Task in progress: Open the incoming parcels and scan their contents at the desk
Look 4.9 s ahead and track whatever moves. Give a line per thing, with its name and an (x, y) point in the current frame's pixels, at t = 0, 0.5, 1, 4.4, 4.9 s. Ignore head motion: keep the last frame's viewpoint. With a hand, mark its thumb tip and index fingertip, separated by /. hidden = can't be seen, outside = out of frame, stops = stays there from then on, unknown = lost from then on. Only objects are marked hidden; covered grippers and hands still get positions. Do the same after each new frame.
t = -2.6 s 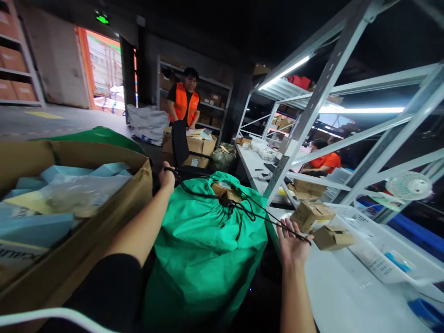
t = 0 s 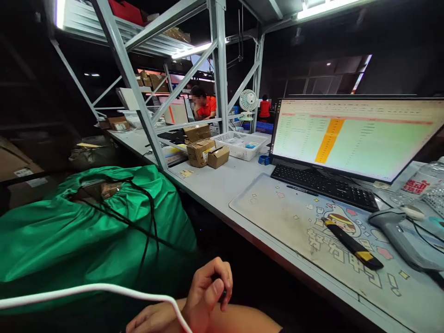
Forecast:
green drawstring bag: (97, 236) (97, 236) (97, 236) (147, 233) (123, 240)
left hand: (219, 280)/(222, 292) (223, 316)/(229, 304) (149, 312)/(156, 304) (82, 194)/(74, 192) (60, 220)/(63, 207)

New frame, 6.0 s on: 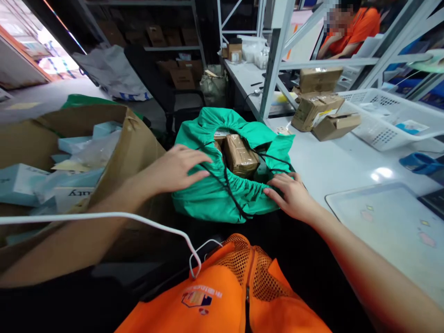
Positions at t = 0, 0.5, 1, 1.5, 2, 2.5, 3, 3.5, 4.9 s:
green drawstring bag: (232, 166) (234, 168) (227, 167) (230, 167) (236, 165) (248, 172) (252, 173) (231, 169) (227, 166)
left hand: (208, 178)/(211, 170) (235, 170)/(241, 175) unknown
right hand: (264, 189)/(268, 192) (261, 175)/(267, 180) (247, 175)/(259, 180) (249, 191)/(263, 196) (259, 195)/(269, 202) (287, 208)/(291, 215) (296, 216)/(298, 226) (299, 189)/(308, 195) (267, 111)/(269, 112)

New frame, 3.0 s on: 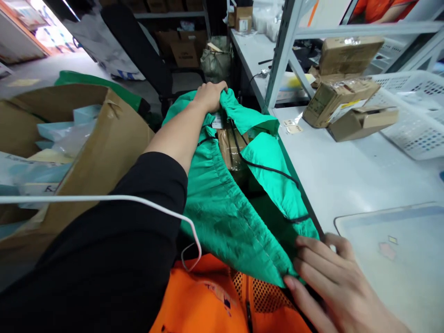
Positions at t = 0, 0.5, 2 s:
green drawstring bag: (243, 185) (217, 177) (217, 168)
left hand: (228, 96)/(225, 89) (172, 115)/(174, 99) (167, 77)/(176, 73)
right hand: (293, 277)/(295, 290) (301, 215)/(313, 223) (271, 100)/(274, 101)

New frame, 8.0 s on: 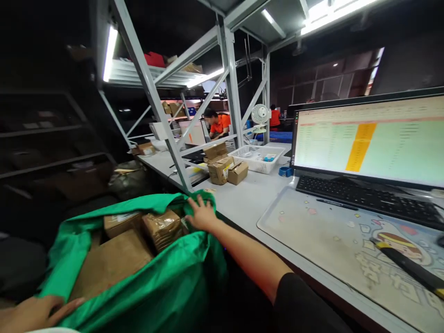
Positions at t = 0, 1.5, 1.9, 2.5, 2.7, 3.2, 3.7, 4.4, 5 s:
green drawstring bag: (135, 268) (214, 221) stops
taped brown cardboard parcel with white logo: (163, 228) hidden hidden (318, 225) (322, 230) (321, 209) (316, 211) (297, 206) (296, 207)
grey handheld barcode scanner: hidden outside outside outside outside outside (426, 287) outside outside

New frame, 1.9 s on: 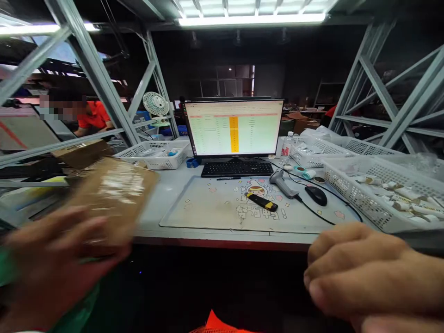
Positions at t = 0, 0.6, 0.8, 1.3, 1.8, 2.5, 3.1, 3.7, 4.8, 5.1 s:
taped brown cardboard parcel with white logo: hidden (203, 203) (209, 205) (206, 189) (206, 192) (195, 194) (195, 195) (197, 195) (195, 200) (194, 202)
grey handheld barcode scanner: (282, 183) (282, 183) (282, 181) (278, 177) (255, 211) (276, 182) (278, 185) stops
black and yellow utility knife: (262, 202) (262, 202) (262, 202) (262, 202) (262, 202) (262, 202) (262, 202) (264, 204) (242, 193) (242, 197)

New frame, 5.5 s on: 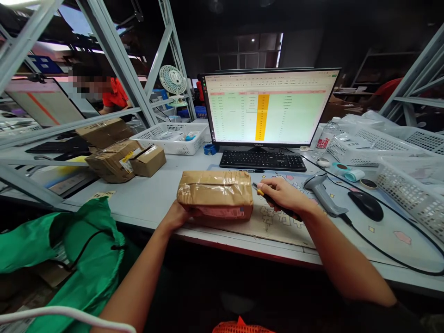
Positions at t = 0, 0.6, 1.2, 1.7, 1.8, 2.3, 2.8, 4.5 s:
taped brown cardboard parcel with white logo: (216, 194) (199, 181) (211, 191) (194, 184) (196, 187) (218, 196) stops
black and yellow utility knife: (274, 201) (274, 187) (247, 182) (245, 212) (261, 208) (244, 183) (285, 189) (291, 203)
left hand: (203, 210)/(199, 194) (211, 194)/(200, 162) (220, 202)/(217, 171) (207, 199)/(191, 167) (200, 200)/(172, 161) (208, 215)/(189, 176) (191, 210)/(184, 180) (219, 159)/(214, 169)
right hand: (255, 187)/(265, 198) (267, 180)/(265, 172) (248, 186)/(242, 167) (256, 216)/(246, 200) (266, 208)/(257, 194) (251, 188)/(227, 178) (290, 190)/(280, 181) (229, 195)/(227, 184)

